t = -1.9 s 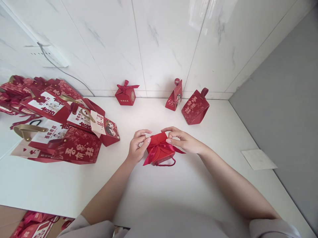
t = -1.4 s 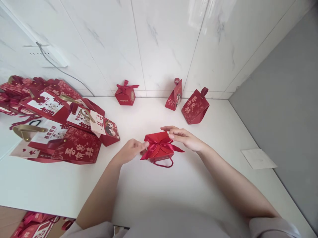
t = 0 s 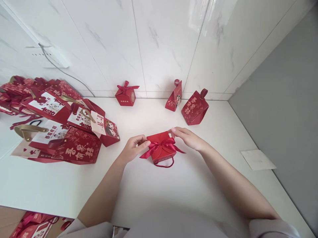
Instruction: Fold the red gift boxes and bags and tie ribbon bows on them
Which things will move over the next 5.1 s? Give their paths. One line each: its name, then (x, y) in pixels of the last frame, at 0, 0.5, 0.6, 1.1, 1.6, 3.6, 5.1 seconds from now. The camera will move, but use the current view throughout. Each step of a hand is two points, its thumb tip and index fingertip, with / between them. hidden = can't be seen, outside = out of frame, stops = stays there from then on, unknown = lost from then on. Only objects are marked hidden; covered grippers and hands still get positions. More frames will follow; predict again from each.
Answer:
red gift box with ribbon bow and cord handles: (161, 147) (161, 147) (161, 146) (161, 147) (161, 146) (156, 127) (155, 119)
left hand: (150, 142)/(146, 146) (149, 139)/(146, 147) (149, 139)/(146, 147) (149, 139)/(147, 147) (151, 140)/(145, 149) (154, 134)/(146, 115) (148, 126)/(150, 119)
right hand: (172, 128)/(173, 139) (170, 134)/(172, 138) (170, 133)/(172, 137) (171, 130)/(171, 133) (176, 149)/(183, 157) (165, 129)/(161, 123) (166, 127)/(164, 116)

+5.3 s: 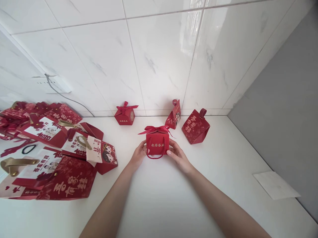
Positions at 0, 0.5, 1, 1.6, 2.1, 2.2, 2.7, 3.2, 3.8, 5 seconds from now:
right hand: (169, 151)/(167, 139) (168, 151)/(167, 139) (170, 150)/(167, 138) (167, 152)/(167, 138) (167, 152)/(167, 138) (167, 152)/(167, 138) (164, 156)/(173, 137) (166, 153)/(168, 138) stops

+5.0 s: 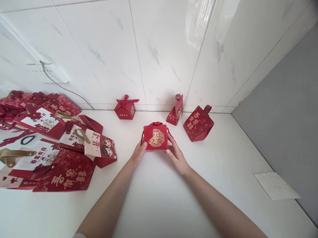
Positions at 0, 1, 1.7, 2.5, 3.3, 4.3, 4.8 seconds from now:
left hand: (146, 142)/(151, 136) (151, 147)/(150, 131) (140, 141)/(153, 139) (144, 143)/(153, 137) stops
right hand: (167, 150)/(169, 135) (163, 156)/(166, 141) (170, 147)/(166, 143) stops

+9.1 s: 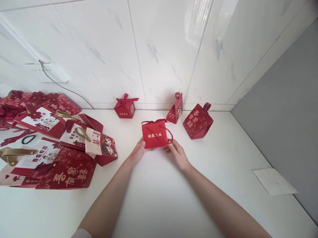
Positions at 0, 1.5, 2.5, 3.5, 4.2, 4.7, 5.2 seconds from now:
red gift box with ribbon bow and cord handles: (155, 135) (145, 132) (133, 129) (142, 130) (144, 131) (146, 131) (155, 137)
left hand: (143, 141)/(152, 135) (133, 134)/(148, 132) (122, 133)/(141, 133) (128, 133)/(148, 134) (129, 133)/(149, 133) (132, 135)/(149, 134) (146, 146)/(148, 143)
right hand: (170, 143)/(164, 141) (170, 145)/(169, 140) (170, 142)/(169, 141) (170, 142)/(168, 141) (170, 142)/(168, 142) (170, 142)/(168, 142) (176, 139)/(173, 133)

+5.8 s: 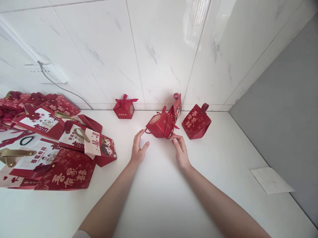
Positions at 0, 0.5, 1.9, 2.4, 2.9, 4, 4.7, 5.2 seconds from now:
red gift box with ribbon bow and cord handles: (161, 125) (161, 125) (155, 145) (156, 149) (156, 153) (156, 156) (156, 161) (158, 166)
left hand: (149, 142)/(146, 131) (152, 143)/(146, 129) (138, 135)/(142, 131) (136, 135)/(144, 132) (154, 144)/(154, 143) (144, 161)/(142, 168) (147, 178)/(145, 185) (148, 176)/(148, 190)
right hand: (176, 139)/(173, 137) (174, 140)/(173, 130) (179, 144)/(175, 150) (179, 138)/(172, 138) (168, 149)/(168, 143) (178, 164)/(182, 172) (169, 149)/(163, 144) (169, 160)/(173, 165)

